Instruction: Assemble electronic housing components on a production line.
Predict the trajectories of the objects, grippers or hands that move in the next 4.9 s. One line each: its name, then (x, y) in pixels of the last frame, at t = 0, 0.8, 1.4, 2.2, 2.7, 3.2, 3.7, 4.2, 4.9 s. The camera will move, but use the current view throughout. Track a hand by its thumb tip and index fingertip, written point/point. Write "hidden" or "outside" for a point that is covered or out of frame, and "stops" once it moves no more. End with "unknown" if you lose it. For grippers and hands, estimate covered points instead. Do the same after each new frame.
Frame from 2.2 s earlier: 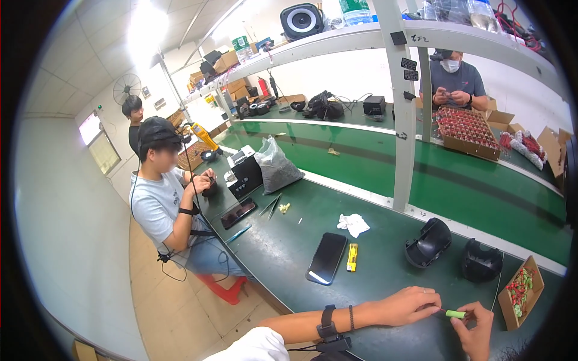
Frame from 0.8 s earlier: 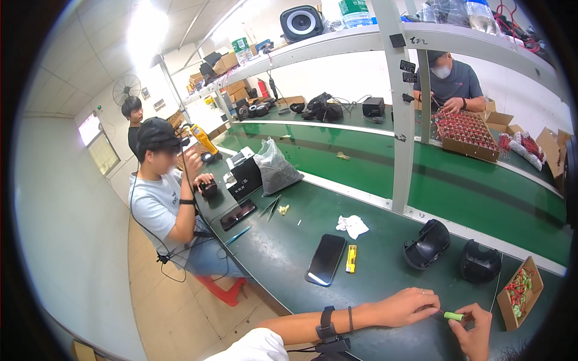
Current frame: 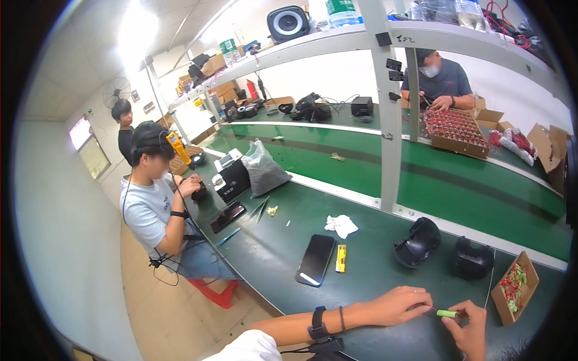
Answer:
green battery with red wire: (446, 313) (437, 313) (442, 312) hidden hidden hidden (449, 299) (455, 302) (424, 277)
left hand: (427, 309)/(427, 308) (412, 310)/(415, 307) (419, 312)/(418, 309) (413, 308)/(413, 305) unknown
right hand: (449, 319)/(453, 314) (441, 312)/(443, 310) (444, 311)/(448, 309) (444, 302)/(446, 299) (437, 288)/(438, 286) (441, 287)/(443, 279) (442, 307)/(453, 297) (446, 312)/(453, 310) (419, 284)/(429, 271)

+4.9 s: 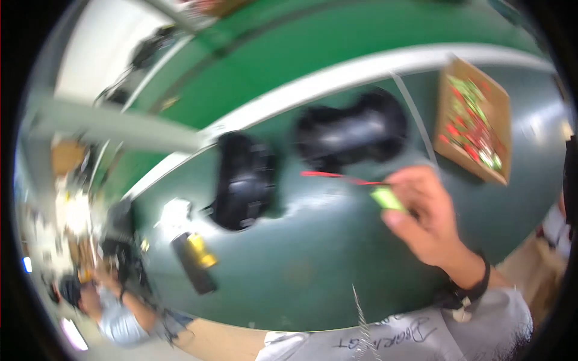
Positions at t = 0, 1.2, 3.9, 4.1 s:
green battery with red wire: (387, 199) hidden (367, 178) (367, 181)
left hand: (351, 262)/(354, 256) (209, 303)/(200, 300) (232, 248)/(219, 243) (232, 249)/(219, 244)

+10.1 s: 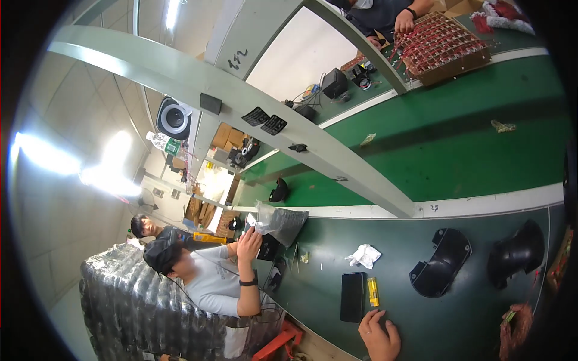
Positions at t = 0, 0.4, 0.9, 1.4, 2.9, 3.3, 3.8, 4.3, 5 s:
green battery with red wire: (509, 317) (522, 291) (521, 286) (517, 296) (522, 298) hidden hidden hidden hidden
black housing with speaker and battery: hidden hidden hidden (282, 298) (372, 261) (445, 329) (472, 333) (448, 334) (445, 328)
left hand: (390, 323)/(386, 312) (403, 314)/(396, 305) (403, 312)/(399, 303) (402, 315)/(398, 303) (359, 294)/(365, 289) (418, 360)/(430, 355) (418, 360)/(430, 338) outside/(400, 345) (419, 341)/(417, 339)
right hand: (505, 329)/(514, 315) (520, 298)/(530, 281) (522, 289)/(525, 275) (513, 300)/(518, 285) (513, 307)/(521, 288) unknown

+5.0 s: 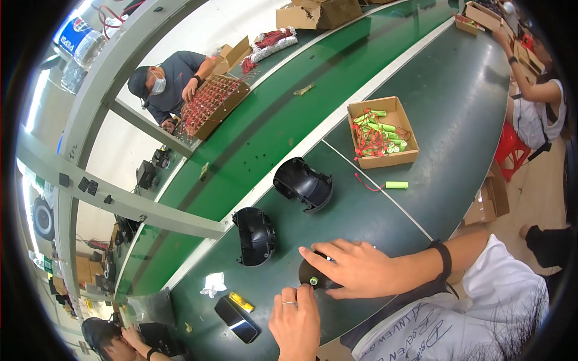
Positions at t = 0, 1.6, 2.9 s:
black housing with speaker and battery: (325, 271) (337, 265) (313, 287)
left hand: (310, 292)/(305, 291) (331, 291)/(324, 286) (337, 299)/(284, 291)
right hand: (333, 286)/(308, 249) (328, 278)/(323, 241) (352, 283)/(344, 278)

